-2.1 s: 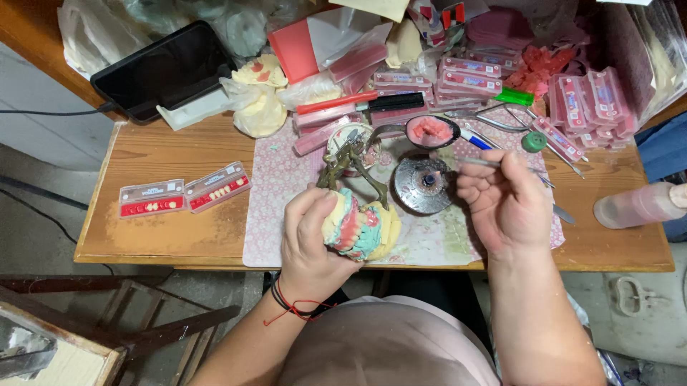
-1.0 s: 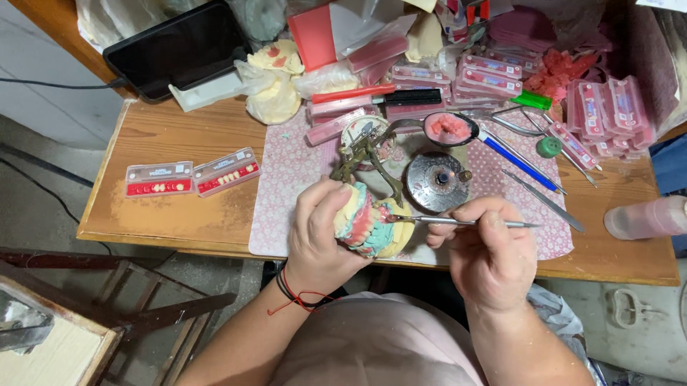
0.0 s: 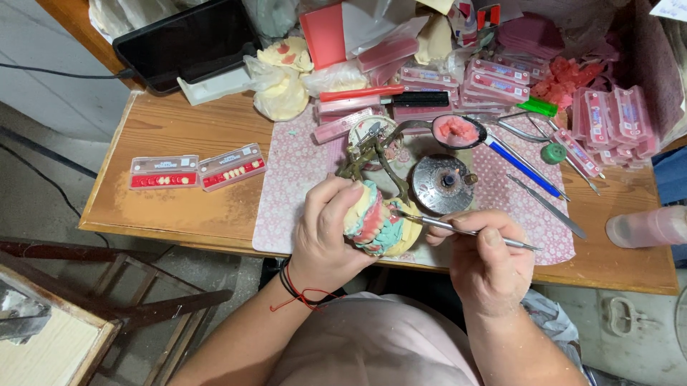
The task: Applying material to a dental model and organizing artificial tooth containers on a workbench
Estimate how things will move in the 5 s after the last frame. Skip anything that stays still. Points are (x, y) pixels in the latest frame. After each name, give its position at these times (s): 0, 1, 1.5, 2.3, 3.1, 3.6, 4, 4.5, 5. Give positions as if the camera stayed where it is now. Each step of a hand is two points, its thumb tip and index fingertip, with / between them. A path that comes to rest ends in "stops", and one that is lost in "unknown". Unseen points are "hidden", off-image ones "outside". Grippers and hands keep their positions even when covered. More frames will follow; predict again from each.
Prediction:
dental model on metal articulator: (378, 217) (381, 216) (380, 217) (379, 218) (378, 219) (379, 219) (375, 220) (374, 221) (361, 213)
metal wax spatula: (468, 232) (476, 247) (478, 261) (482, 249) (548, 177) (555, 189) (535, 213) (528, 215) (519, 215)
left hand: (387, 232)/(358, 187) (396, 230)/(362, 189) (396, 231)/(358, 188) (388, 232)/(363, 188) (388, 235)/(357, 191) (379, 240)/(356, 192) (384, 241)/(350, 194) (385, 246)/(347, 201) (377, 238)/(329, 188)
right hand: (486, 236)/(457, 227) (488, 255)/(461, 239) (484, 273)/(451, 249) (497, 256)/(470, 247) (556, 170)/(539, 165) (556, 181)/(543, 177) (549, 217)/(521, 200) (531, 215)/(519, 206) (453, 209)/(498, 191)

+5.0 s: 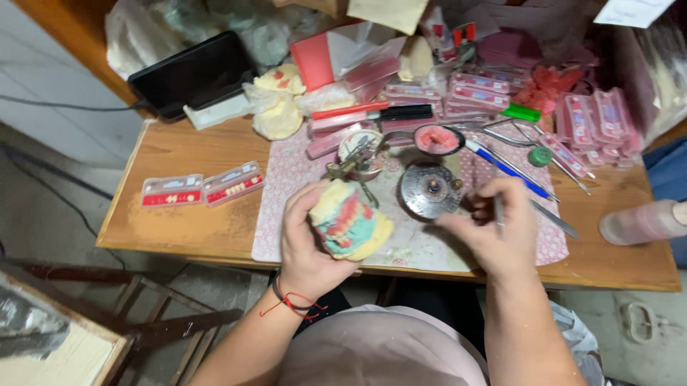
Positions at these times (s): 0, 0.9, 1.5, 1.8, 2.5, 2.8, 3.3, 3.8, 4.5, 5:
metal wax spatula: (499, 211) (514, 181) (495, 200) stops
round metal alcohol burner: (430, 190) (435, 171) stops
left hand: (367, 240)/(317, 194) (377, 255)/(325, 198) (377, 250)/(323, 197) (374, 249)/(319, 198) (377, 253)/(321, 200) stops
right hand: (440, 211)/(482, 192) (472, 226)/(500, 167) (493, 202)/(487, 196) (490, 204)/(496, 206) (573, 101)/(561, 94) (555, 97)/(555, 97) (558, 93)/(563, 85) (543, 83)/(556, 68) (546, 87)/(544, 69) (537, 99)/(539, 88)

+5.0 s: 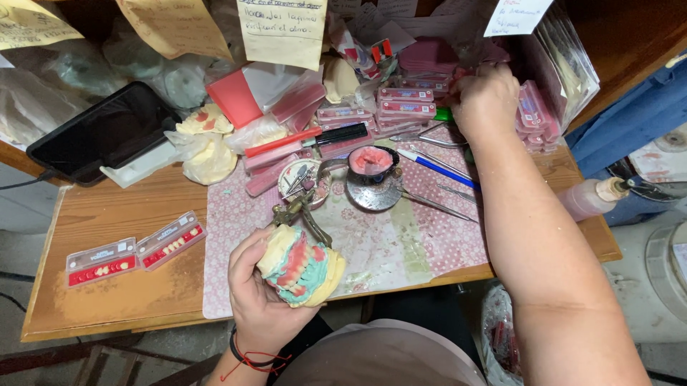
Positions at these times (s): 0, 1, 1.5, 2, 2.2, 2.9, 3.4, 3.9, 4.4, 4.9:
small piece of pink wax: hidden hidden hidden hidden hidden hidden hidden hidden (450, 127) (461, 118)
right hand: (461, 99)/(460, 89) (474, 88)/(463, 88) (467, 88)/(469, 87) (454, 107)/(441, 99) (448, 118)/(444, 113) (443, 107)/(434, 97) (441, 101)/(436, 98) (467, 102)/(470, 97) (465, 121)/(447, 120) (469, 116)/(450, 119)

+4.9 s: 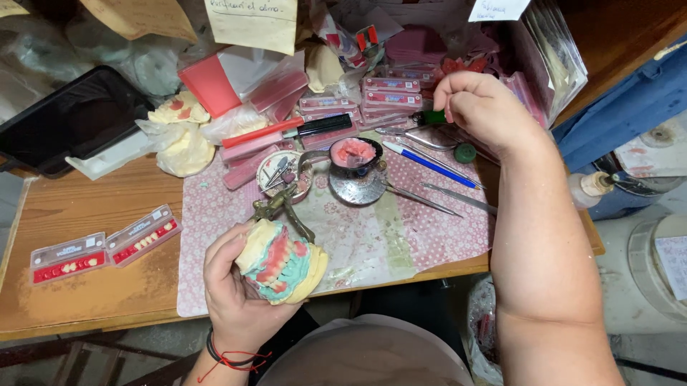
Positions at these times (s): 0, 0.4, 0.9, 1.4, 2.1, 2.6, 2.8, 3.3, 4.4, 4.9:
small piece of pink wax: (448, 110) (440, 110) (412, 108) (413, 117) (363, 148) hidden hidden hidden hidden hidden
right hand: (456, 109)/(437, 112) (453, 110)/(448, 102) (430, 102)/(413, 108) (412, 118)/(418, 110) (365, 148)/(371, 144) (402, 113)/(401, 99) (419, 100)/(421, 103) (452, 127)/(448, 119) (454, 132)/(444, 140) (434, 110)/(418, 110)

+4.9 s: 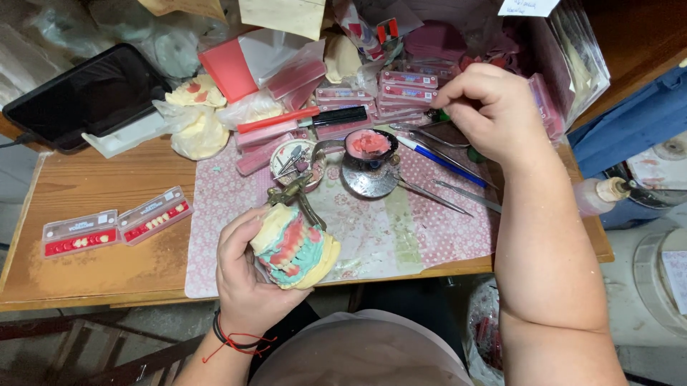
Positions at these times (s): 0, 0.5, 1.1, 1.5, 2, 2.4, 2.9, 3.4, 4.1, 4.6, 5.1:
right hand: (453, 104)/(438, 103) (430, 105)/(428, 92) (390, 131)/(389, 126) (386, 131)/(380, 128) (423, 98)/(420, 96) (427, 105)/(440, 105) (442, 98)/(447, 97) (347, 202)/(350, 182) (354, 200)/(366, 192) (346, 203)/(349, 184) (351, 203)/(362, 196)

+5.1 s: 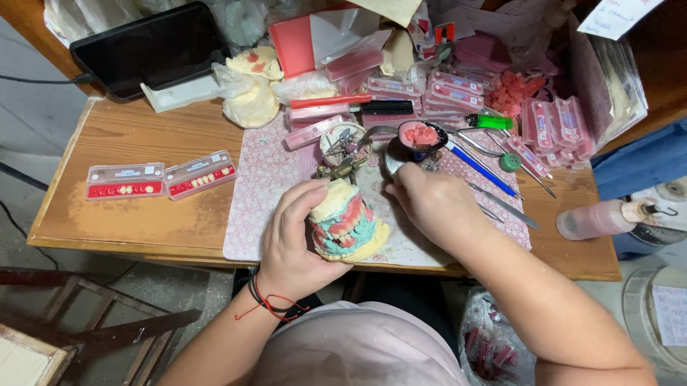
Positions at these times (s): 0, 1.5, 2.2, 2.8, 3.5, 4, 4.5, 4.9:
metal wax spatula: (485, 211) (485, 211) (485, 211) (468, 203) (478, 196) (485, 191) stops
round metal alcohol burner: (409, 161) (414, 167) (414, 167) (414, 167) (420, 170) stops
right hand: (393, 190)/(405, 185) (459, 141)/(474, 143) (441, 121)/(431, 112) (473, 209)/(478, 199) (457, 175)/(447, 165) (437, 201)/(435, 183) (436, 194)/(437, 191) (439, 198)/(446, 195)

